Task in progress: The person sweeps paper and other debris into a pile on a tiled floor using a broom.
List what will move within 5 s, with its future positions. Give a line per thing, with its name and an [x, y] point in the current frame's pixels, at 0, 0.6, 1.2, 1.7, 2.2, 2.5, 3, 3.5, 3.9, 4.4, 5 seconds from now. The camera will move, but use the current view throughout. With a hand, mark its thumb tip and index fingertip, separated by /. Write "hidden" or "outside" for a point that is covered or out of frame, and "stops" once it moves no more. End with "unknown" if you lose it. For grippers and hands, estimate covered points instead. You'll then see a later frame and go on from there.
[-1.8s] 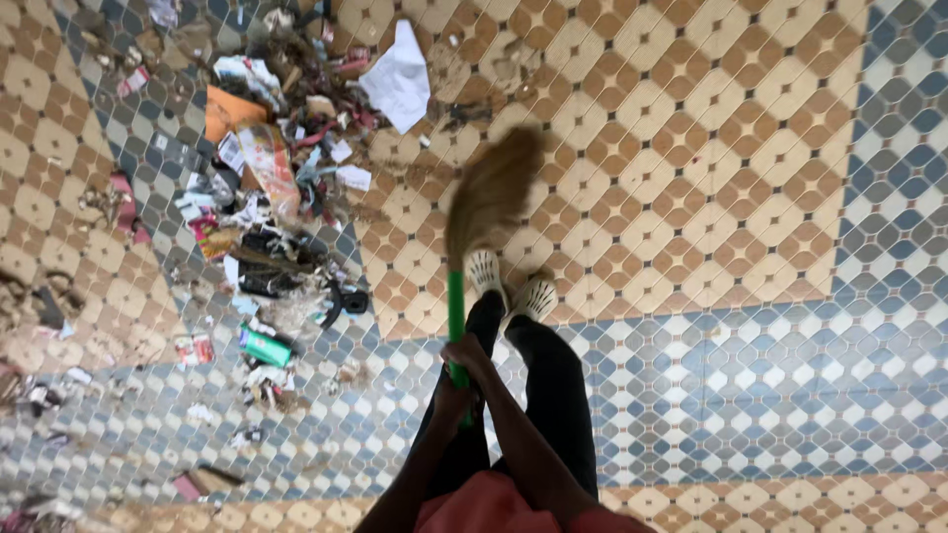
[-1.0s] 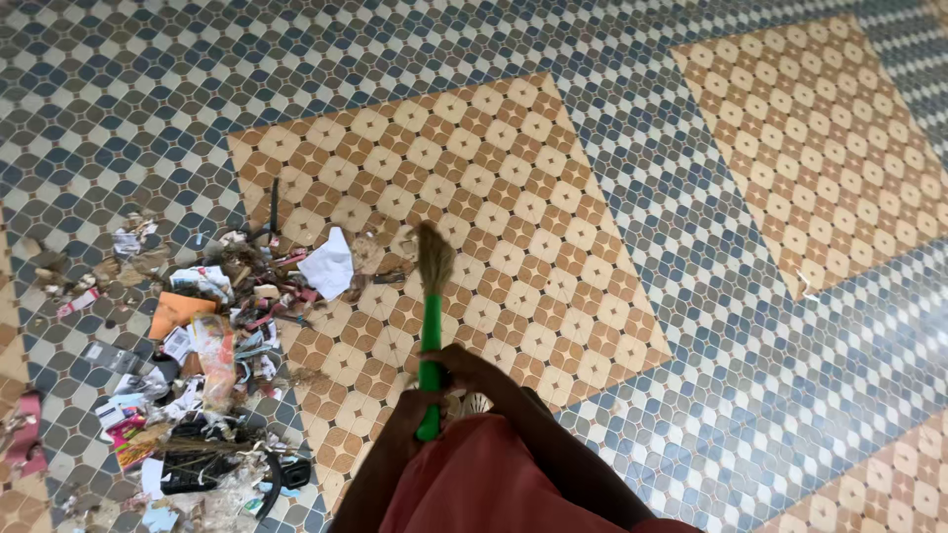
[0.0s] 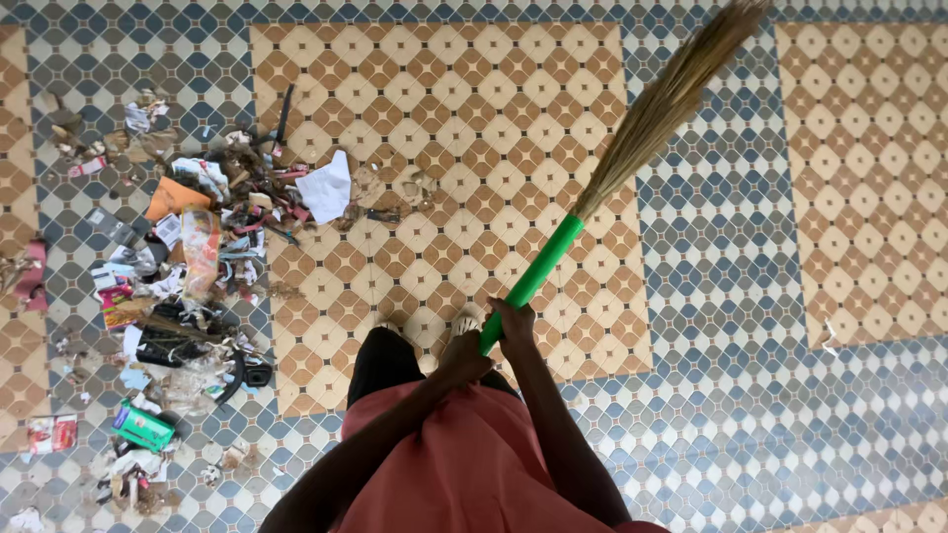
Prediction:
grass broom with green handle: [592, 197] [455, 228] [309, 212] [450, 175] [407, 165] [363, 161] [414, 206] [293, 196] [391, 135] [375, 134] [316, 80]
large white paper sheet: [326, 190] [326, 190] [255, 140] [199, 210] stops
left hand: [484, 360]/[482, 343] [445, 316]/[438, 319] [374, 292]/[376, 301] [442, 282]/[440, 280] [444, 238]/[441, 243] [439, 241]/[435, 245] [422, 282]/[416, 287] [369, 265]/[372, 271] [429, 233]/[428, 234] [400, 205]/[395, 210] [402, 149]/[396, 152]
right hand: [493, 301]/[498, 305] [423, 275]/[427, 280] [334, 282]/[343, 275] [426, 253]/[436, 248] [413, 235]/[423, 235] [398, 229]/[398, 224] [395, 256]/[400, 258] [332, 263]/[336, 259] [399, 218]/[407, 213] [373, 194]/[379, 197] [358, 145]/[359, 141]

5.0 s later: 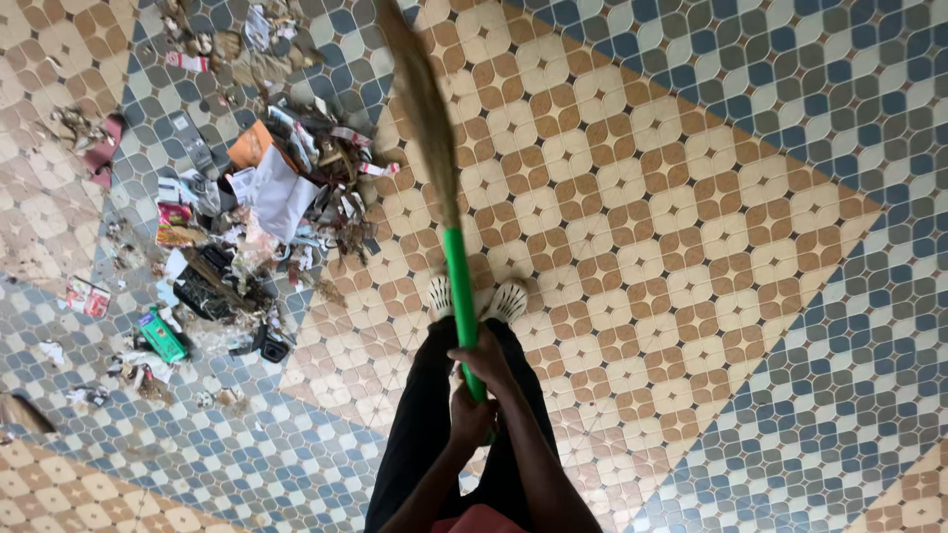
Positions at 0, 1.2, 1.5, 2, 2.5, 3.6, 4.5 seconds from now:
grass broom with green handle: [450, 222] [372, 89] [487, 80] [385, 42] [223, 40] outside outside
left hand: [494, 397]/[487, 389] [426, 282]/[422, 275] [463, 244]/[464, 251] [405, 175]/[402, 182] [316, 105]/[323, 108] outside outside
right hand: [451, 353]/[457, 332] [384, 236]/[392, 226] [451, 197]/[458, 197] [375, 143]/[380, 143] [300, 135]/[315, 127] outside outside

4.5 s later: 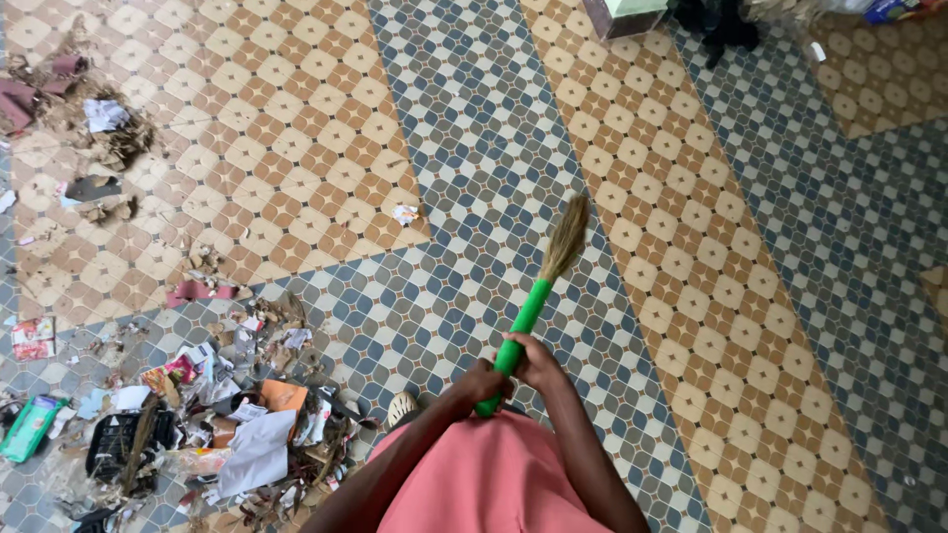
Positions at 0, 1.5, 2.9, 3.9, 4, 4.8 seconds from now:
grass broom with green handle: [544, 281] [405, 216] [334, 156] [337, 127] [336, 112] [407, 72]
left hand: [507, 388]/[503, 390] [419, 279]/[415, 287] [398, 201]/[403, 206] [408, 161]/[412, 170] [417, 150]/[418, 160] [430, 114]/[435, 118]
right hand: [505, 336]/[503, 340] [399, 271]/[402, 270] [368, 201]/[374, 205] [378, 158]/[384, 161] [380, 138]/[383, 143] [409, 107]/[413, 111]

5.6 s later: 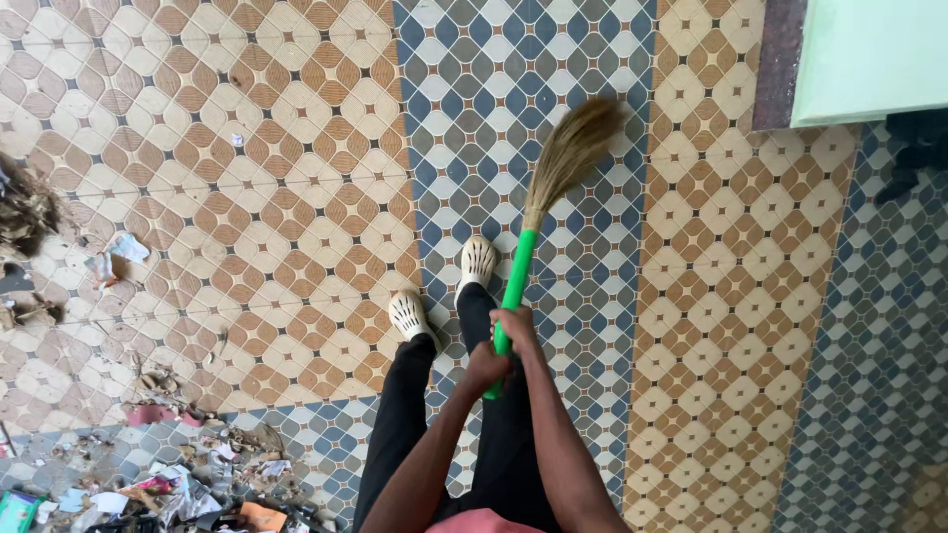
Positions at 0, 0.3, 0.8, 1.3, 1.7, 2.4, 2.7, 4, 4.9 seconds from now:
grass broom with green handle: [530, 227] [449, 205] [470, 162] [386, 160] [325, 108] [391, 69] [348, 18] outside outside
left hand: [513, 363]/[510, 361] [486, 333]/[488, 332] [508, 336]/[496, 326] [432, 291]/[434, 299] [442, 267]/[428, 271] [456, 186]/[464, 196] [481, 159]/[462, 160] outside/[470, 7] outside
right hand: [491, 316]/[498, 317] [459, 298]/[465, 298] [472, 291]/[477, 278] [400, 263]/[411, 264] [379, 243]/[383, 232] [414, 170]/[419, 170] [424, 137]/[421, 121] outside [298, 1]/outside

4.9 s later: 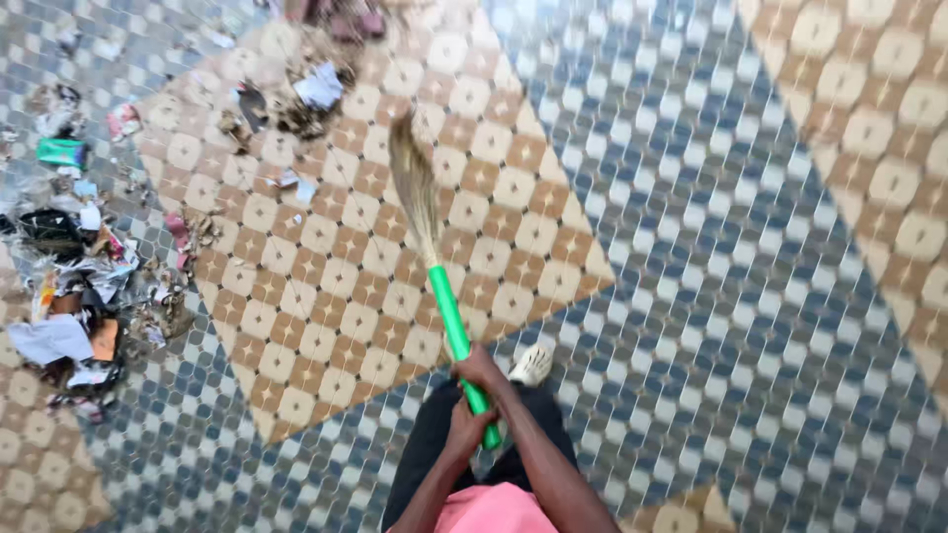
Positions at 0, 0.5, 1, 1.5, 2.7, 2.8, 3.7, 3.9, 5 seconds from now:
grass broom with green handle: [434, 264] [201, 386] [238, 516] outside [433, 385] [435, 358] [370, 355] [397, 406] [343, 372]
left hand: [496, 413]/[489, 400] [298, 382]/[319, 369] [331, 431]/[332, 426] [460, 510]/[456, 507] [469, 315]/[475, 319] [471, 296]/[475, 300] [444, 314]/[452, 323] [449, 349]/[452, 355] [385, 343]/[389, 346]
right hand: [450, 374]/[457, 363] [409, 451]/[397, 405] [417, 398]/[425, 372] [516, 369]/[496, 362] [530, 306]/[525, 299] [519, 298]/[520, 292] [485, 336]/[482, 334] [483, 357]/[481, 354] [407, 360]/[411, 358]

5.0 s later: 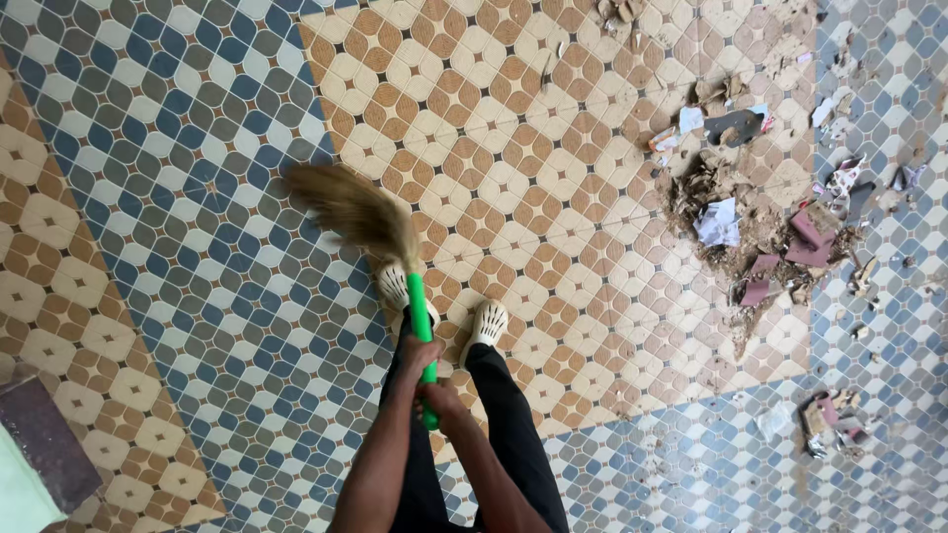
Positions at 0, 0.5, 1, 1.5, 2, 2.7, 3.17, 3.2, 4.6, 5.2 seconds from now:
grass broom with green handle: [413, 269] [462, 203] [352, 166] [476, 87] [344, 75] outside outside outside outside outside
left hand: [441, 344]/[436, 348] [460, 331]/[456, 325] [389, 255]/[387, 255] [472, 227]/[466, 222] [376, 169]/[372, 175] [311, 67]/[302, 70] [414, 29]/[412, 38] [428, 27]/[425, 35] outside outside
right hand: [418, 388]/[419, 387] [413, 372]/[417, 369] [363, 292]/[367, 294] [423, 260]/[428, 257] [342, 205]/[347, 209] [269, 96]/[281, 98] [365, 26]/[364, 37] [379, 20]/[376, 32] outside outside

